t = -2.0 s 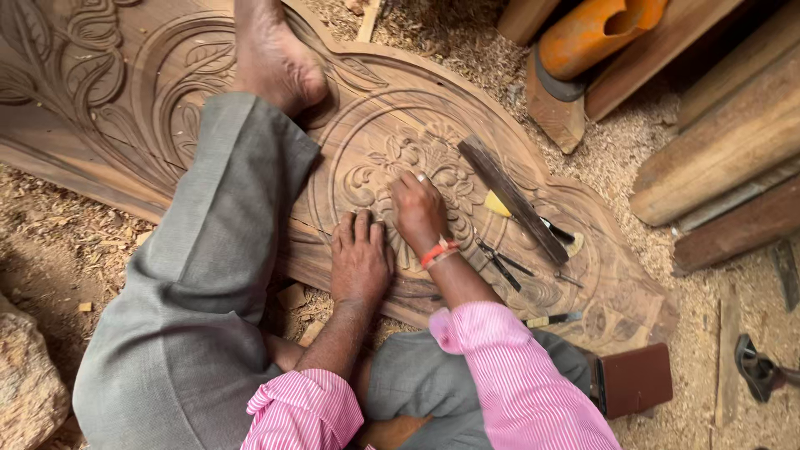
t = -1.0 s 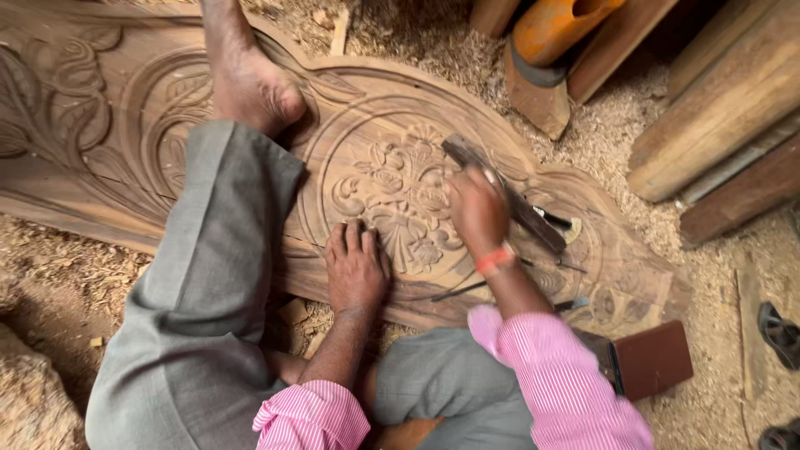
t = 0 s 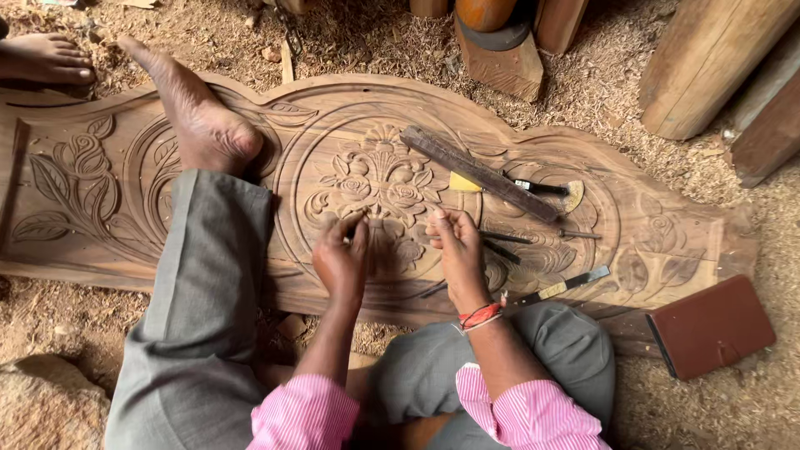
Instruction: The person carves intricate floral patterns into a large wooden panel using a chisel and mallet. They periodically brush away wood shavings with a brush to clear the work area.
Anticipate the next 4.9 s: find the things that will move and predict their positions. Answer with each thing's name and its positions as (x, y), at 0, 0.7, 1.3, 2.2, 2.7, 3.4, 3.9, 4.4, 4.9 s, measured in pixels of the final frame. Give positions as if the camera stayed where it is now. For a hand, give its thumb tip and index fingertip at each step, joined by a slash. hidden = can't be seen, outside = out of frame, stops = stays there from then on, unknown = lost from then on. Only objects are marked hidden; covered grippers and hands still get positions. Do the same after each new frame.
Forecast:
small folded piece of sandpaper: (436, 212) (426, 218) (418, 218) stops
left hand: (359, 224)/(355, 220) (369, 187)/(368, 186) (370, 175)/(370, 168) (384, 184)/(376, 186) (379, 191)/(366, 192) (385, 197)/(371, 194) (383, 187)/(369, 189) (313, 207)/(306, 212) (328, 197)/(322, 206)
right hand: (439, 215)/(434, 216) (429, 216)/(421, 220) (421, 222)/(416, 226) (416, 222)/(411, 223) (413, 225)/(410, 227) (415, 225)/(413, 227) stops

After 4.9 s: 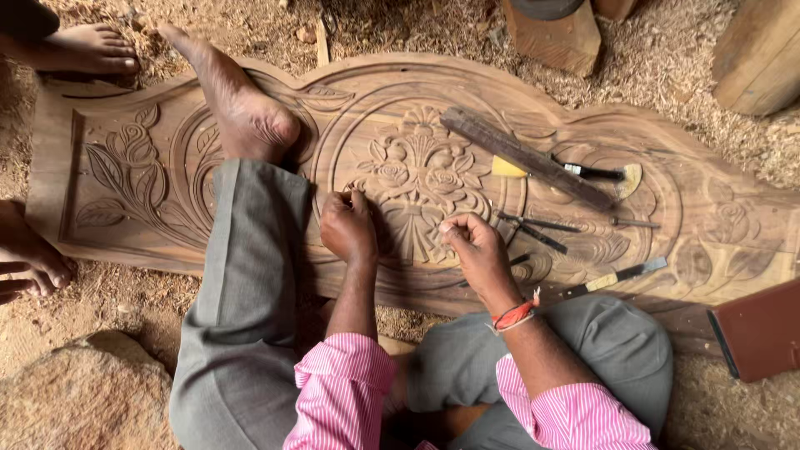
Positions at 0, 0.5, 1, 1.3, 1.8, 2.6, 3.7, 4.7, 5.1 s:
small folded piece of sandpaper: (446, 226) (449, 232) (440, 240) (413, 257) (419, 246) hidden hidden (354, 230) (349, 230)
left hand: (356, 199)/(350, 209) (362, 200)/(351, 209) (393, 234)/(394, 244) (408, 257)/(413, 257) (345, 245)/(327, 235) (339, 255)/(322, 243) stops
right hand: (445, 232)/(444, 234) (447, 232)/(446, 235) (437, 242)/(439, 237) (414, 278)/(414, 249) (414, 247)/(419, 240) (341, 210)/(345, 210) (344, 203)/(350, 202) (348, 233)/(355, 227) (349, 230)/(353, 227)

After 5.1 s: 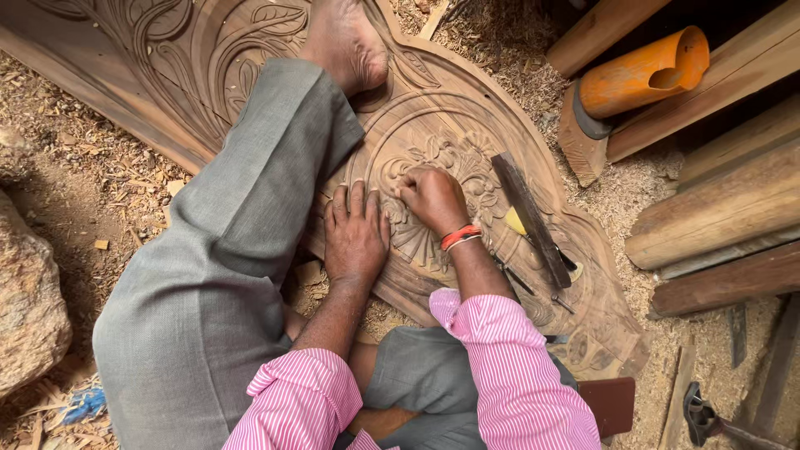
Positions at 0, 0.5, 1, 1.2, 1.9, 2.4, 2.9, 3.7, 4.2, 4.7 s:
left hand: (385, 214)/(370, 189) (374, 212)/(362, 175) (370, 206)/(359, 170) (367, 207)/(359, 174) (376, 213)/(372, 176) (380, 211)/(376, 172) stops
right hand: (400, 191)/(403, 190) (384, 187)/(387, 184) (381, 182)/(390, 185) (384, 161)/(388, 165) (445, 229)/(450, 232) (502, 265)/(508, 270) (501, 239)/(504, 246) (498, 217)/(498, 218) (497, 215)/(501, 216) (504, 216)/(510, 213)

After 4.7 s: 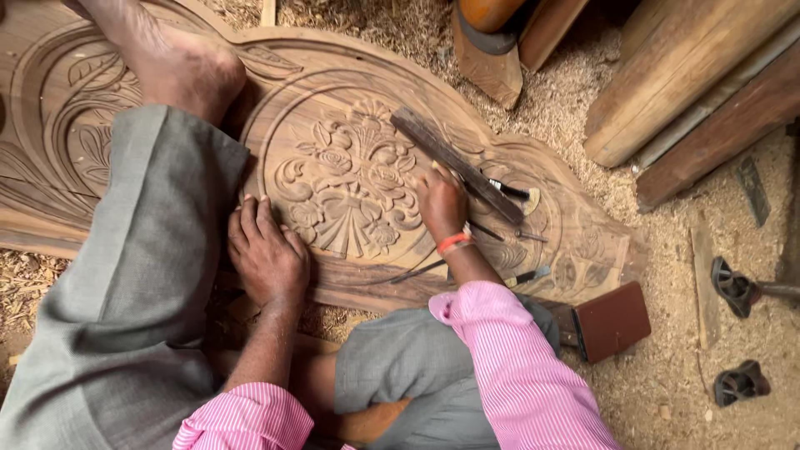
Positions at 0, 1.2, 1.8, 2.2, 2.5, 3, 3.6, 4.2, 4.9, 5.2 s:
small folded piece of sandpaper: hidden hidden hidden hidden (349, 197) (340, 180) (327, 158) hidden hidden hidden
left hand: (285, 227)/(260, 196) (291, 231)/(266, 198) (291, 231)/(264, 200) (293, 227)/(263, 197) (302, 229)/(276, 199) (303, 224)/(275, 190) (293, 232)/(266, 201) (286, 236)/(260, 203) stops
right hand: (420, 177)/(425, 170) (381, 188)/(386, 185) (373, 173)/(375, 176) (391, 199)/(396, 199) (350, 202)/(353, 199) (331, 170)/(336, 167) (334, 171)/(335, 166) (295, 161)/(292, 156) (294, 160)/(291, 158) (287, 161)/(294, 159)

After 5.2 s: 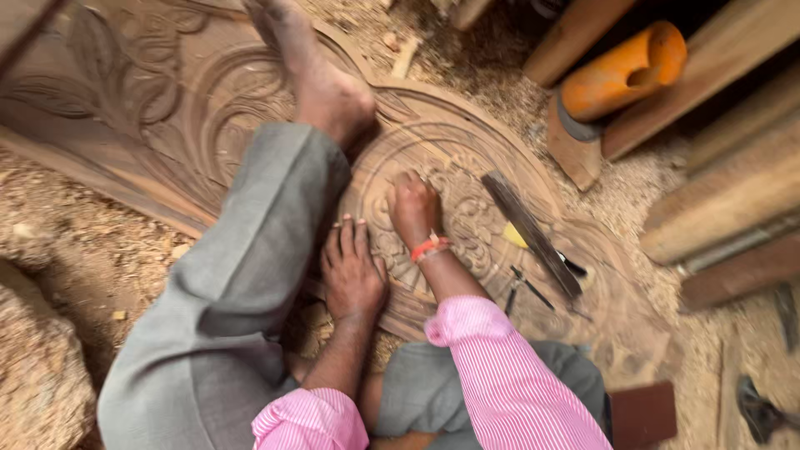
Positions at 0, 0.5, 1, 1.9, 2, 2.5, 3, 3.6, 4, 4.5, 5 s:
dark wooden mallet stick: (531, 236) (531, 236) (531, 236) (531, 236) (531, 236) (531, 236) (531, 236) (530, 227) (534, 191) (488, 145) (534, 232)
small folded piece of sandpaper: hidden (403, 175) (442, 207) (511, 263) (516, 258) (498, 256) stops
thin dark metal chisel: (488, 319) (488, 319) (488, 319) (488, 319) (488, 319) (474, 288) (459, 255) (422, 153) (420, 149) (421, 146) (392, 153)
left hand: (377, 258)/(358, 222) (376, 255)/(357, 222) (375, 256)/(356, 222) (392, 246)/(381, 222) (429, 273)/(428, 265) (460, 296)/(456, 290) (461, 277)/(454, 262) (415, 167)/(412, 155) (412, 163)/(413, 151) (409, 169)/(414, 156) (396, 177)/(395, 165)
right hand: (391, 190)/(397, 189) (403, 176)/(407, 176) (392, 170)/(400, 169) (513, 266)/(511, 261) (518, 261)/(514, 255) (542, 259)/(538, 257) (468, 275)/(462, 272) (537, 258)/(548, 236) (540, 233)/(548, 207) (506, 200)/(520, 164) (539, 259)/(545, 236)

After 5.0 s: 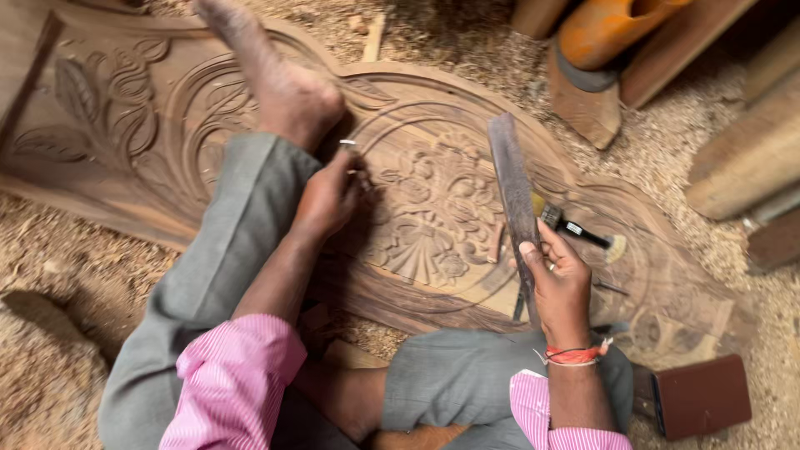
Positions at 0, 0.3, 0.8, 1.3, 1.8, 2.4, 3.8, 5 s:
dark wooden mallet stick: (519, 212) (551, 203) (574, 179) (653, 199) (648, 205) (594, 204) (321, 222) (529, 191)
thin dark metal chisel: (349, 156) (328, 181) (363, 190) (456, 252) (462, 260) (469, 279) stops
wide flat metal chisel: (520, 301) (520, 301) (520, 301) (520, 301) (520, 301) (350, 199) (347, 186) (379, 204)
left hand: (360, 179)/(358, 167) (337, 180)/(334, 179) (376, 192)/(369, 188) (467, 277)/(453, 259) (501, 298)/(485, 291) (361, 197)/(331, 192) (353, 184)/(352, 175) (375, 206)/(379, 188)
right hand: (524, 243)/(533, 215) (550, 235)/(558, 210) (573, 219)/(589, 196) (642, 219)/(638, 205) (639, 230)/(636, 218) (591, 229)/(590, 215) (362, 272)/(340, 231) (538, 255)/(561, 228)

